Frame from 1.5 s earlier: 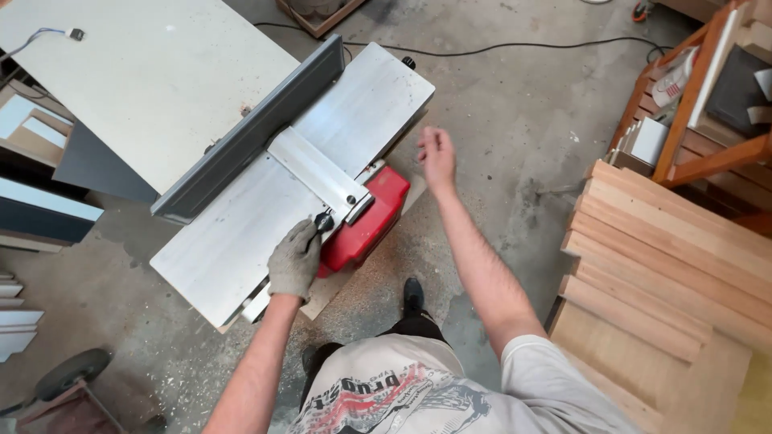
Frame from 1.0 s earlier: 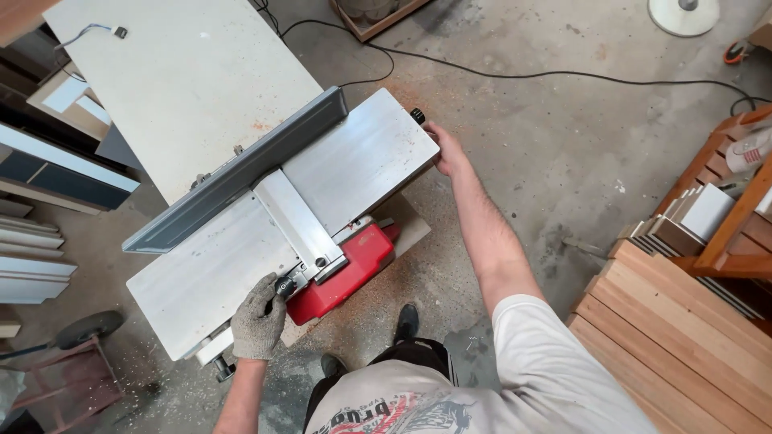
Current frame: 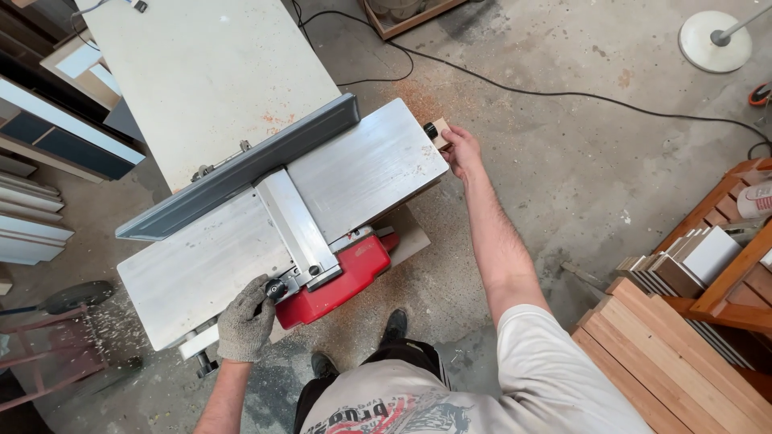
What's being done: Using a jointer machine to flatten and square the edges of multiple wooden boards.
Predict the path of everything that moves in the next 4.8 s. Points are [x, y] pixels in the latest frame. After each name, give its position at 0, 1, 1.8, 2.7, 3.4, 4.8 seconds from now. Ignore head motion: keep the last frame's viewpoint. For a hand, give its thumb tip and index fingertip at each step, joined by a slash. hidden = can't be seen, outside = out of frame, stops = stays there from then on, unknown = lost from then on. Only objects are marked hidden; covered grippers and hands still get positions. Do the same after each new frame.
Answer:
pale wooden board: [440, 133] [546, 103] [58, 336] [105, 336] [148, 305] [142, 299]
black crank handle with knob: [276, 289] [275, 285] [245, 292] [254, 285] [260, 301] [246, 304]
left hand: [268, 300]/[267, 281] [269, 297]/[266, 279] outside [24, 366]/[45, 360] [97, 313]/[115, 310] [153, 322]/[139, 298]
right hand: [443, 132]/[447, 124] [641, 154]/[645, 150] [231, 310]/[252, 262] [246, 289]/[249, 272] [249, 300]/[255, 293] [235, 304]/[243, 296]

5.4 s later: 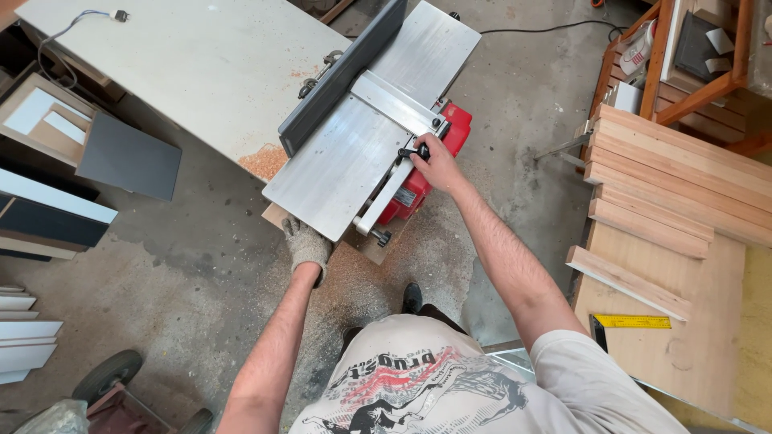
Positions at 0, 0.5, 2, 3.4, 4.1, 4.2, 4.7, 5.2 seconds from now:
pale wooden board: hidden hidden hidden [482, 22] [472, 35] [440, 76] [262, 244] [230, 323]
black crank handle with knob: [421, 152] [420, 151] [424, 158] [430, 153] [438, 135] [438, 135] [415, 154] [414, 155]
left hand: [333, 230]/[319, 214] [324, 224]/[313, 213] [425, 162]/[412, 159] [430, 162]/[413, 154] [441, 148]/[393, 140] [410, 146]/[360, 147] [176, 323]/[175, 334] [153, 399]/[163, 399]
right hand: [412, 157]/[416, 147] [411, 157]/[415, 146] [475, 31]/[465, 46] outside/[517, 8] [564, 5]/[555, 11] [530, 30]/[525, 32] [402, 163]/[405, 138] [409, 162]/[405, 151]

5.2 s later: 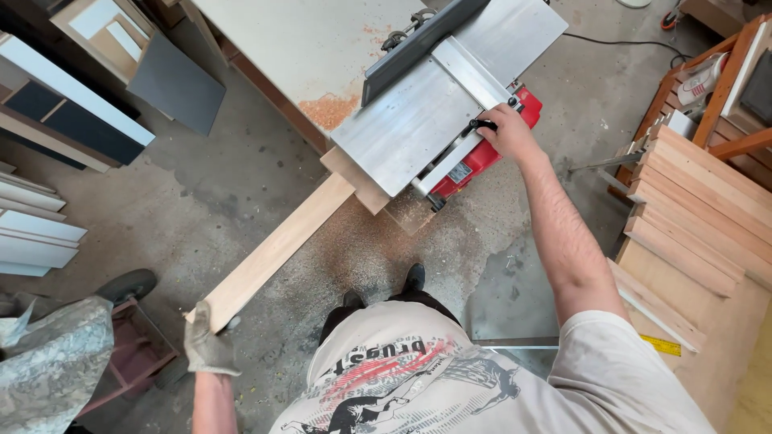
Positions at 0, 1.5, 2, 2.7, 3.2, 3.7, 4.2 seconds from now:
pale wooden board: [277, 250] [336, 191] [338, 185] [346, 176] hidden hidden hidden
black crank handle with knob: [485, 124] [453, 122] [452, 125] stops
left hand: [201, 301]/[206, 305] [307, 199]/[305, 207] [323, 187]/[316, 197] [355, 172]/[326, 171] [363, 192]/[341, 174] [387, 180]/[370, 164] [369, 187]/[362, 172]
right hand: [479, 130]/[477, 118] [444, 131]/[451, 112] [442, 136]/[450, 118] stops

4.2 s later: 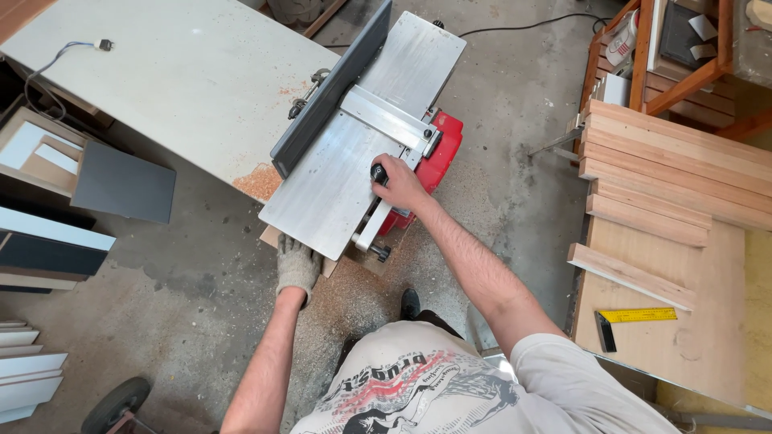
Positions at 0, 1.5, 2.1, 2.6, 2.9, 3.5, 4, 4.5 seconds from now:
pale wooden board: hidden hidden hidden [439, 32] [441, 31] [478, 17] [557, 47] [544, 149]
left hand: [324, 248]/[314, 234] [392, 156]/[361, 157] [391, 166]/[360, 165] [390, 166]/[359, 166] [392, 166]/[361, 166] [397, 159]/[366, 161] [403, 158]/[370, 161] [398, 161]/[363, 156]
right hand: [373, 185]/[373, 166] [449, 37]/[441, 47] [439, 42]/[431, 39] [443, 28]/[442, 31] [449, 20]/[448, 28] outside [571, 30]/[579, 25] [543, 139]/[548, 141]

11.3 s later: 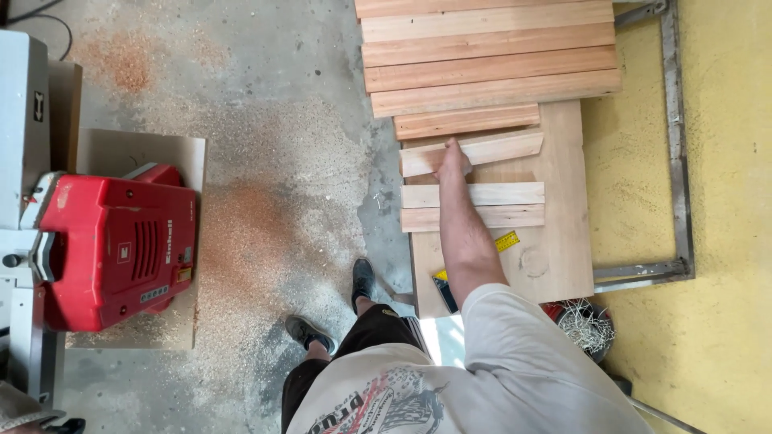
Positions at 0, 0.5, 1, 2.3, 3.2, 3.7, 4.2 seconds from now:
pinkish wooden board: [473, 152] [451, 148] [408, 153] outside outside outside outside
right hand: [445, 139]/[456, 159] [434, 167]/[431, 159] [394, 177]/[380, 159] outside outside outside outside

